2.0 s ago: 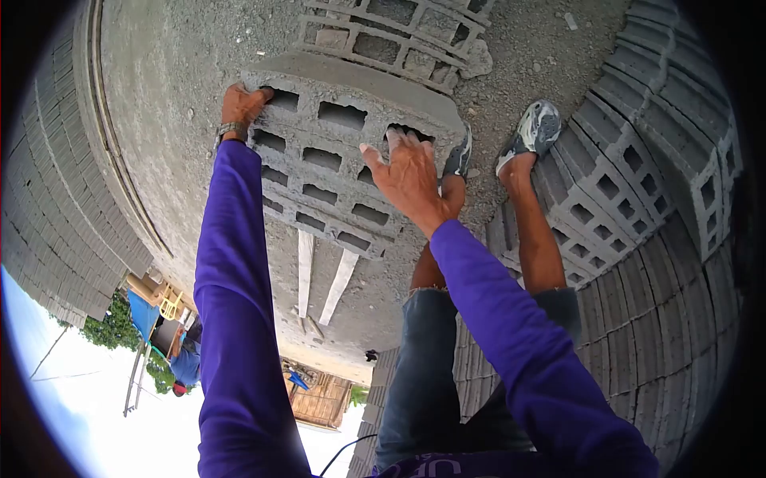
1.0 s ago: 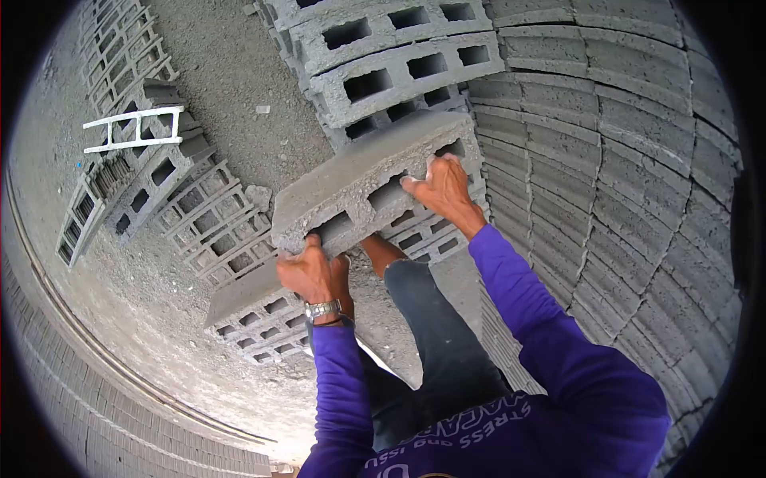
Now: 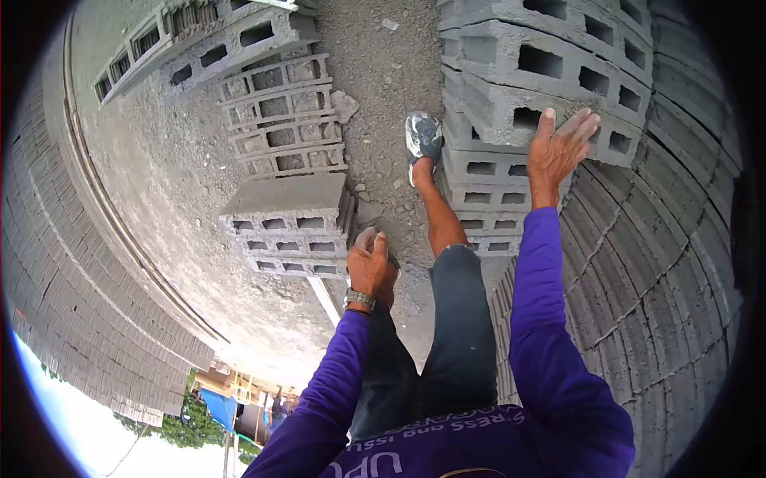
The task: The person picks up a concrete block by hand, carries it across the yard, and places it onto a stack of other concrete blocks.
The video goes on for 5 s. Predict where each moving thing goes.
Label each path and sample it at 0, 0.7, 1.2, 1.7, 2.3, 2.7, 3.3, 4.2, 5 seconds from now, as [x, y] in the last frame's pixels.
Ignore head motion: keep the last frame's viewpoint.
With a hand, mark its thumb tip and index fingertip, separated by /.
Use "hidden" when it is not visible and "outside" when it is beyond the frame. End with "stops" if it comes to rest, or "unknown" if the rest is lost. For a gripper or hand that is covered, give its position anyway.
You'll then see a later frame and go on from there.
gray hollow concrete block: [285, 209] [279, 217] [314, 229] [515, 193] [553, 171] stops
gray hollow concrete block: [290, 246] [290, 246] [290, 246] [290, 246] [290, 246] [290, 246] [292, 237] [485, 241] [535, 200]
left hand: [383, 235]/[372, 231] [239, 222]/[230, 220] [261, 257]/[248, 257] [448, 211]/[421, 216] [474, 194]/[454, 179] [349, 269]/[343, 263] [254, 240]/[244, 235] [424, 261]/[409, 255] [451, 256]/[436, 237]
right hand: [548, 113]/[587, 108] [277, 238]/[304, 230] [335, 235]/[354, 236] [543, 214]/[559, 221] [605, 187]/[616, 183] [419, 190]/[463, 169] [297, 262]/[312, 248] [510, 254]/[526, 256] [561, 209]/[578, 209]

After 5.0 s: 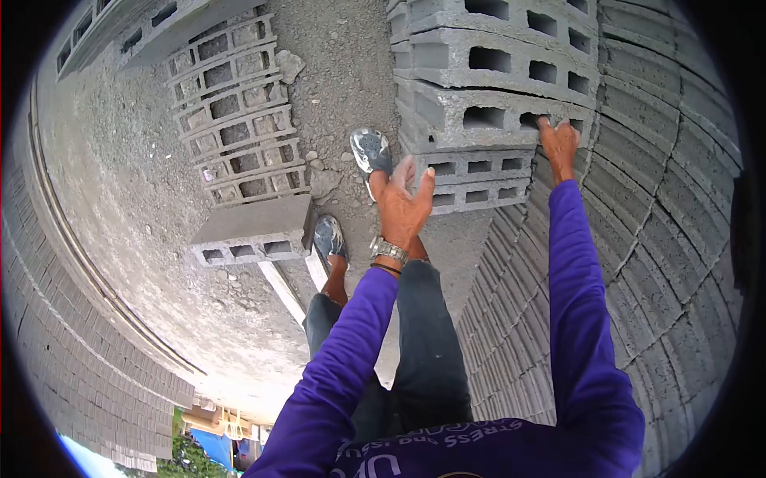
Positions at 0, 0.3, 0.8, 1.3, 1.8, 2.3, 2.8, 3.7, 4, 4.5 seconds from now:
gray hollow concrete block: [251, 234] [251, 234] [249, 238] [275, 255] [428, 231] [503, 162] [509, 162] [520, 162] stops
left hand: [426, 172]/[404, 160] [318, 238]/[312, 229] [209, 249]/[203, 252] [239, 295]/[232, 303] [359, 268]/[345, 267] [464, 167]/[437, 178] [360, 282]/[345, 273] [334, 411]/[333, 406] [289, 418]/[290, 409] [259, 402]/[263, 397]
right hand: [540, 119]/[557, 122] [515, 139]/[539, 132] [253, 267]/[268, 250] [284, 262]/[299, 259] [454, 249]/[472, 248] [534, 168]/[546, 171] [503, 164]/[537, 155] [511, 354]/[516, 343] [490, 357]/[492, 353] [450, 350]/[453, 343]

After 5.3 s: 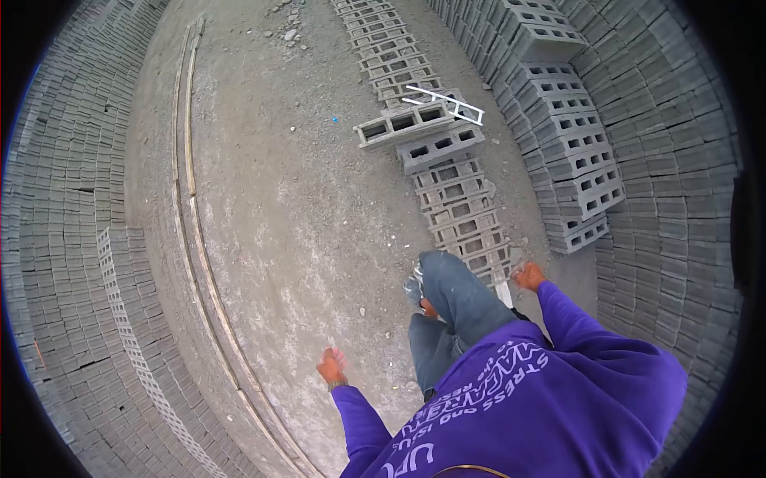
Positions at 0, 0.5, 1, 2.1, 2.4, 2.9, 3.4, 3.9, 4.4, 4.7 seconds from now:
stack of thin gray block-mold frames: [403, 125] [403, 125] [407, 129] [398, 142] [393, 138] [348, 148] [249, 29] [207, 2] outside outside
left hand: [327, 349]/[329, 347] [324, 227]/[326, 236] [349, 130]/[359, 139] [344, 144]/[353, 150] [339, 142]/[343, 146] [279, 116]/[289, 129] [206, 55]/[220, 59] [172, 29]/[182, 27] [167, 1]/[174, 0] outside
right hand: [513, 274]/[516, 277] [467, 202]/[470, 207] [450, 97]/[451, 113] [429, 104]/[435, 116] [431, 103]/[428, 118] [430, 139]/[417, 152] outside outside outside outside

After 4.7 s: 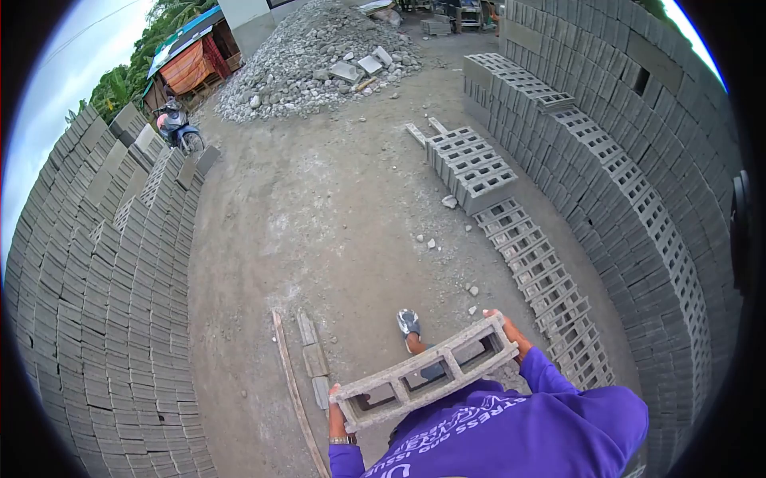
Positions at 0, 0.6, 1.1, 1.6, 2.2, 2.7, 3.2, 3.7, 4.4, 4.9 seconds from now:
stack of thin gray block-mold frames: [425, 375] [350, 155] [371, 87] [374, 49] [405, 34] [420, 20] [434, 14] [445, 10] [442, 4] [437, 9]
left hand: [333, 386]/[356, 386] [296, 155]/[309, 161] [336, 84]/[343, 89] [349, 50]/[354, 54] [386, 31]/[389, 36] [404, 19]/[406, 22] [419, 12]/[422, 14] [429, 10]/[431, 12] stops
right hand: [486, 313]/[483, 326] [393, 131]/[391, 140] [410, 77]/[409, 84] [401, 42]/[399, 47] [428, 33]/[426, 35] [439, 18]/[437, 20] [452, 14]/[450, 15] [460, 8]/[459, 10] [457, 5]/[455, 5] [450, 11]/[448, 12]

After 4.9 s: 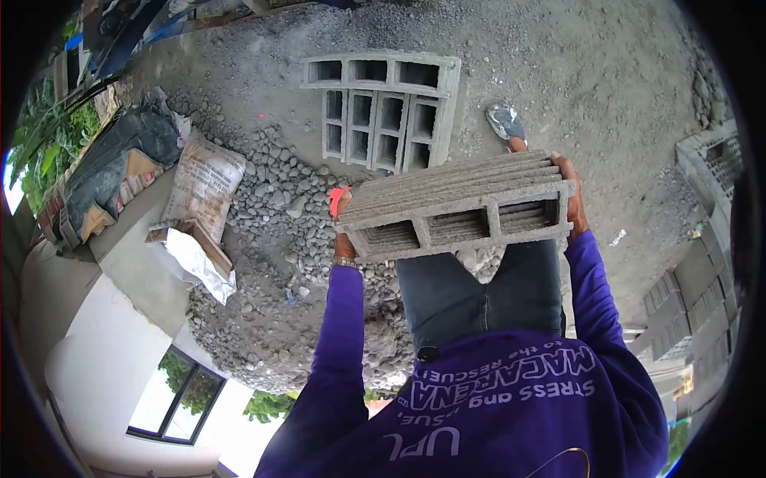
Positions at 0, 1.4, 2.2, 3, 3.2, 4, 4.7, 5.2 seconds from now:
stack of thin gray block-mold frames: [455, 213] [391, 170] [400, 173] [386, 181] [372, 153] [378, 107] stops
left hand: [344, 197]/[359, 192] [345, 166]/[339, 166] [345, 168]/[343, 168] [330, 175]/[328, 178] [317, 144]/[311, 151] [328, 99]/[317, 100] [337, 121]/[338, 111] [336, 112]/[346, 104]
right hand: [558, 155]/[541, 166] [448, 192]/[460, 191] [463, 195]/[471, 208] [454, 196]/[461, 204] [443, 163]/[449, 174] [432, 112]/[443, 123] [408, 129]/[409, 115] [420, 125]/[417, 114]

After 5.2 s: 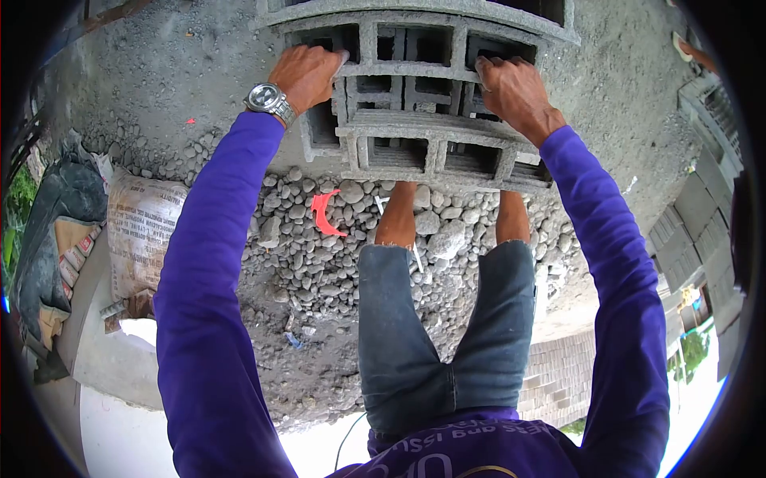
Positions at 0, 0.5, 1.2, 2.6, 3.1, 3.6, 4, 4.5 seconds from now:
stack of thin gray block-mold frames: [452, 153] [452, 153] [466, 157] [437, 127] [418, 50] stops
left hand: [323, 73]/[342, 55] [320, 77]/[341, 54] [391, 153]/[353, 156] [315, 122]/[298, 135] [291, 64]/[257, 71] [341, 94]/[341, 67] [327, 86]/[333, 64] [351, 93]/[332, 65]
right hand: [495, 83]/[486, 64] [495, 86]/[484, 64] [546, 178]/[557, 185] [554, 139]/[564, 150] [537, 81]/[562, 88] [489, 96]/[491, 70] [504, 85]/[502, 76] [484, 93]/[500, 77]

